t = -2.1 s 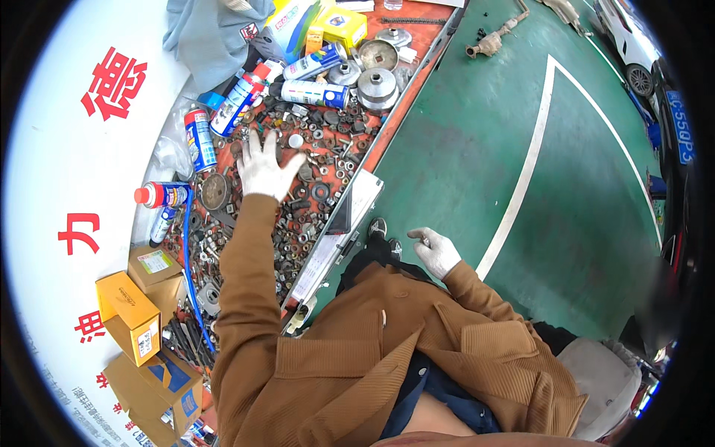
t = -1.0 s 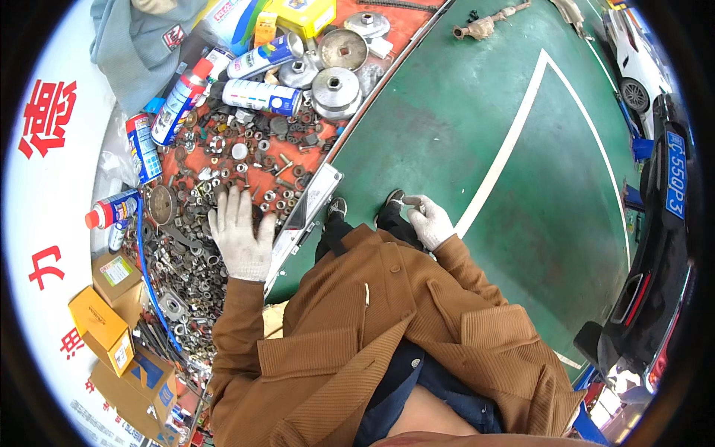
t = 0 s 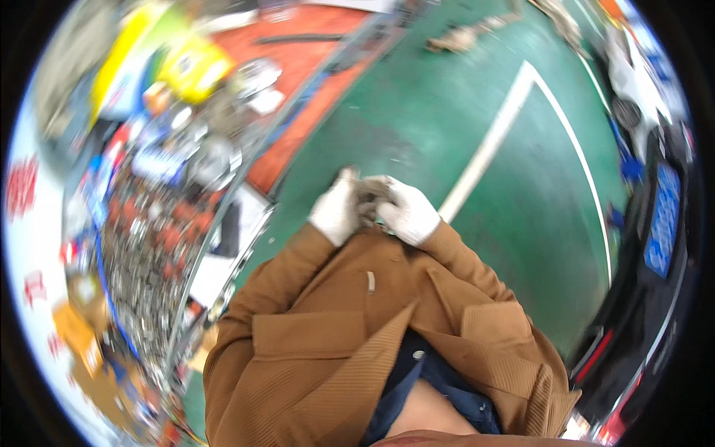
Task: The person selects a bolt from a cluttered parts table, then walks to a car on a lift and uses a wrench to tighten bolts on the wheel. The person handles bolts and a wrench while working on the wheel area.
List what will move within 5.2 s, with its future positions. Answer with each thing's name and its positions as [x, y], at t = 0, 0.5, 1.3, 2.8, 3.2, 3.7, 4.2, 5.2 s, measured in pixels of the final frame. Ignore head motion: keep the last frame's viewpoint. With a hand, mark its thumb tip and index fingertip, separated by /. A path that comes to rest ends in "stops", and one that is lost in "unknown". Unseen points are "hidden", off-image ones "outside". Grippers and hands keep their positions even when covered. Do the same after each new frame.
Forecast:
black-handled screwdriver: [418, 177] [475, 126] [533, 66] [458, 133] [455, 130] [453, 125] [465, 137] [567, 56]
small dark screw: hidden hidden hidden [191, 248] [187, 265] hidden hidden [557, 45]
left hand: [349, 167]/[384, 188] [448, 117]/[455, 119] [530, 59]/[521, 68] [188, 245]/[183, 241] [187, 270]/[178, 265] [261, 219]/[250, 217] [313, 156]/[312, 141] [551, 44]/[552, 42]
right hand: [386, 209]/[365, 186] [464, 130]/[456, 114] [523, 69]/[516, 60] [451, 145]/[452, 146] [468, 161]/[473, 162] [448, 137]/[452, 140] [459, 147]/[464, 149] [562, 47]/[560, 45]

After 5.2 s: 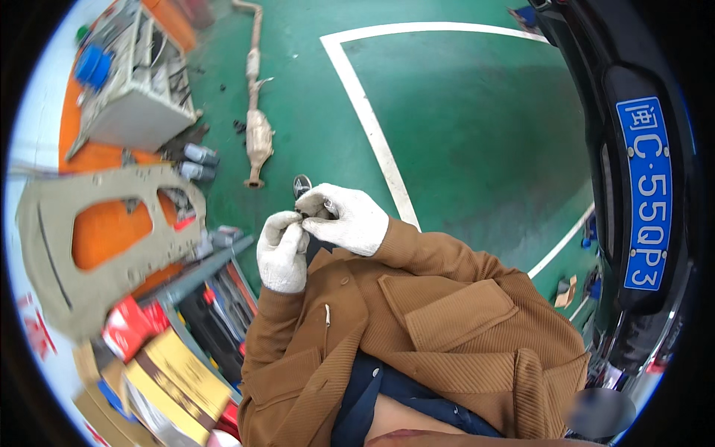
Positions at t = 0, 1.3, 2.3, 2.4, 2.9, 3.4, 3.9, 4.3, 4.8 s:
black-handled screwdriver: [328, 208] hidden outside outside outside outside outside outside outside
small dark screw: [302, 218] outside hidden hidden hidden hidden hidden hidden hidden
left hand: [297, 227]/[294, 216] outside outside outside outside outside outside outside outside
right hand: [309, 222]/[304, 206] outside outside outside outside outside outside outside outside

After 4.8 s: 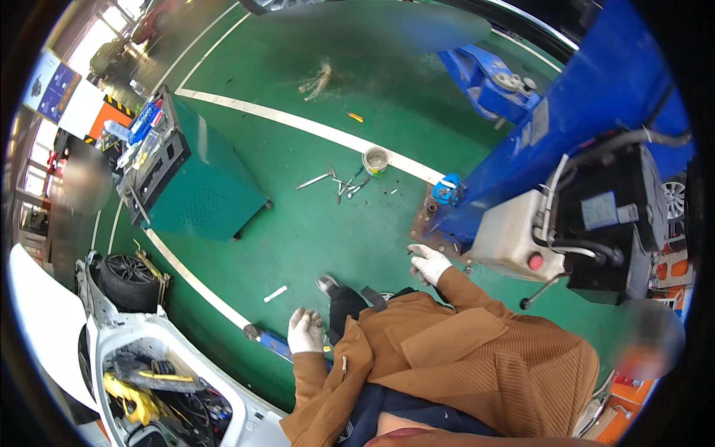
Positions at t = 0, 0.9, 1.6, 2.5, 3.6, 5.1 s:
black-handled screwdriver: [418, 268] [297, 133] [273, 38] outside outside outside
left hand: [307, 317]/[302, 307] [242, 137]/[246, 137] [261, 45]/[264, 53] outside outside outside
right hand: [413, 260]/[408, 250] [296, 126]/[298, 124] [287, 19]/[298, 19] outside outside outside

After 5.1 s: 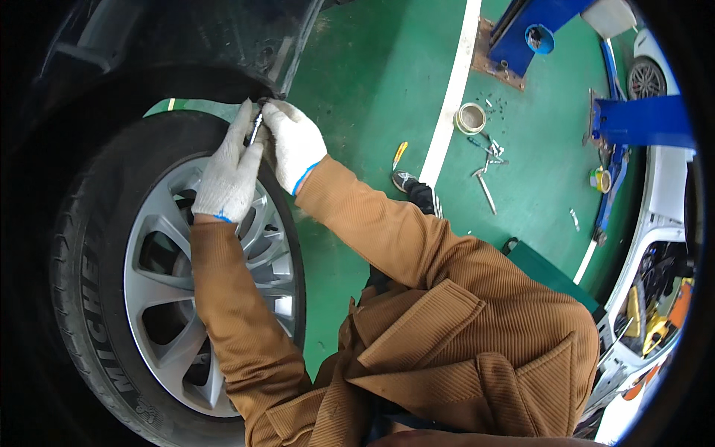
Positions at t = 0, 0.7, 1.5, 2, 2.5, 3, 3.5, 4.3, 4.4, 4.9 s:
black-handled screwdriver: [250, 143] [244, 129] [238, 168] [241, 158] [339, 221] [376, 211] [416, 167] [406, 126] [402, 127] [396, 128]
left hand: [257, 142]/[247, 106] [250, 127]/[249, 103] [223, 170]/[244, 150] [245, 164]/[243, 147] [342, 224]/[341, 217] [380, 210]/[377, 212] [229, 107]/[241, 90] [232, 97]/[209, 96] [229, 96]/[196, 94] [225, 97]/[194, 90]
right hand: [268, 108]/[259, 105] [265, 118]/[263, 110] [260, 104]/[253, 107] [268, 99]/[257, 107] [324, 169]/[317, 168] [372, 186]/[367, 188] [405, 144]/[408, 153] [397, 107]/[398, 114] [397, 106]/[396, 111] [396, 105]/[396, 108]

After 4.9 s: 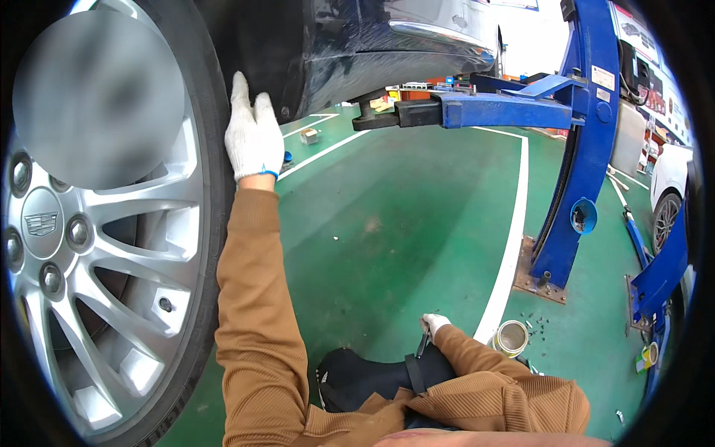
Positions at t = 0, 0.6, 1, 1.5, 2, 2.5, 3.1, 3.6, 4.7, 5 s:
black-handled screwdriver: [423, 341] [431, 338] [429, 338] [428, 340] [336, 244] [228, 162] [228, 165] [220, 168] [325, 255] [321, 291]
left hand: [262, 85]/[247, 66] [263, 92]/[254, 70] [262, 94]/[256, 73] [271, 115]/[253, 96] [291, 247]/[311, 249] [194, 184]/[204, 169] [197, 183]/[204, 177] [188, 191]/[198, 180] [252, 264]/[289, 253] [315, 296]/[327, 296]
right hand: [432, 311]/[431, 315] [429, 313]/[428, 318] [430, 311]/[429, 317] [430, 314]/[428, 319] [352, 198]/[347, 204] [257, 116]/[242, 138] [261, 129]/[248, 153] [250, 123]/[234, 148] [311, 214]/[308, 239] [316, 256]/[314, 270]

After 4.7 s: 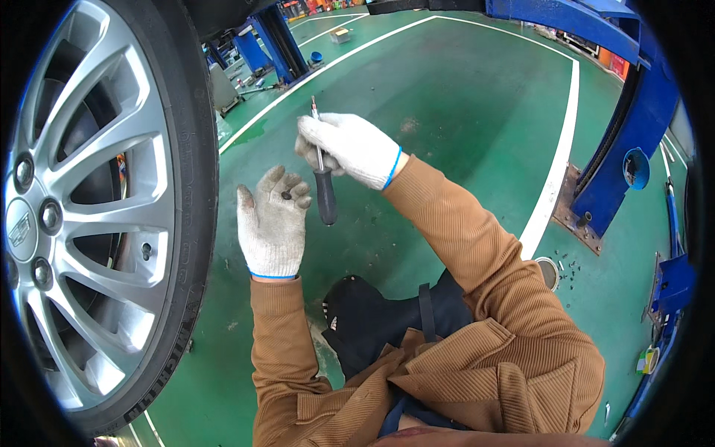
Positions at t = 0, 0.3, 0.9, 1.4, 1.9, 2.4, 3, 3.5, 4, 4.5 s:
black-handled screwdriver: [322, 170] [326, 209] [336, 215] [304, 245] [264, 278] [123, 195] [159, 83] [149, 45] [151, 49] [153, 51]
small dark screw: [287, 196] hidden hidden hidden hidden hidden [230, 28] outside outside outside
left hand: [237, 188]/[281, 170] [318, 217]/[333, 216] [327, 224]/[341, 229] [302, 265]/[321, 268] [264, 309]/[297, 304] [112, 226]/[181, 206] [170, 59]/[206, 30] [188, 2]/outside outside outside/[252, 2]
right hand: [300, 121]/[301, 152] [318, 170]/[318, 186] [346, 148]/[340, 162] [327, 130]/[315, 156] [305, 119]/[285, 151] [229, 21]/[204, 62] [247, 15]/[229, 23] outside/[262, 2] [248, 2]/outside [255, 6]/[272, 2]

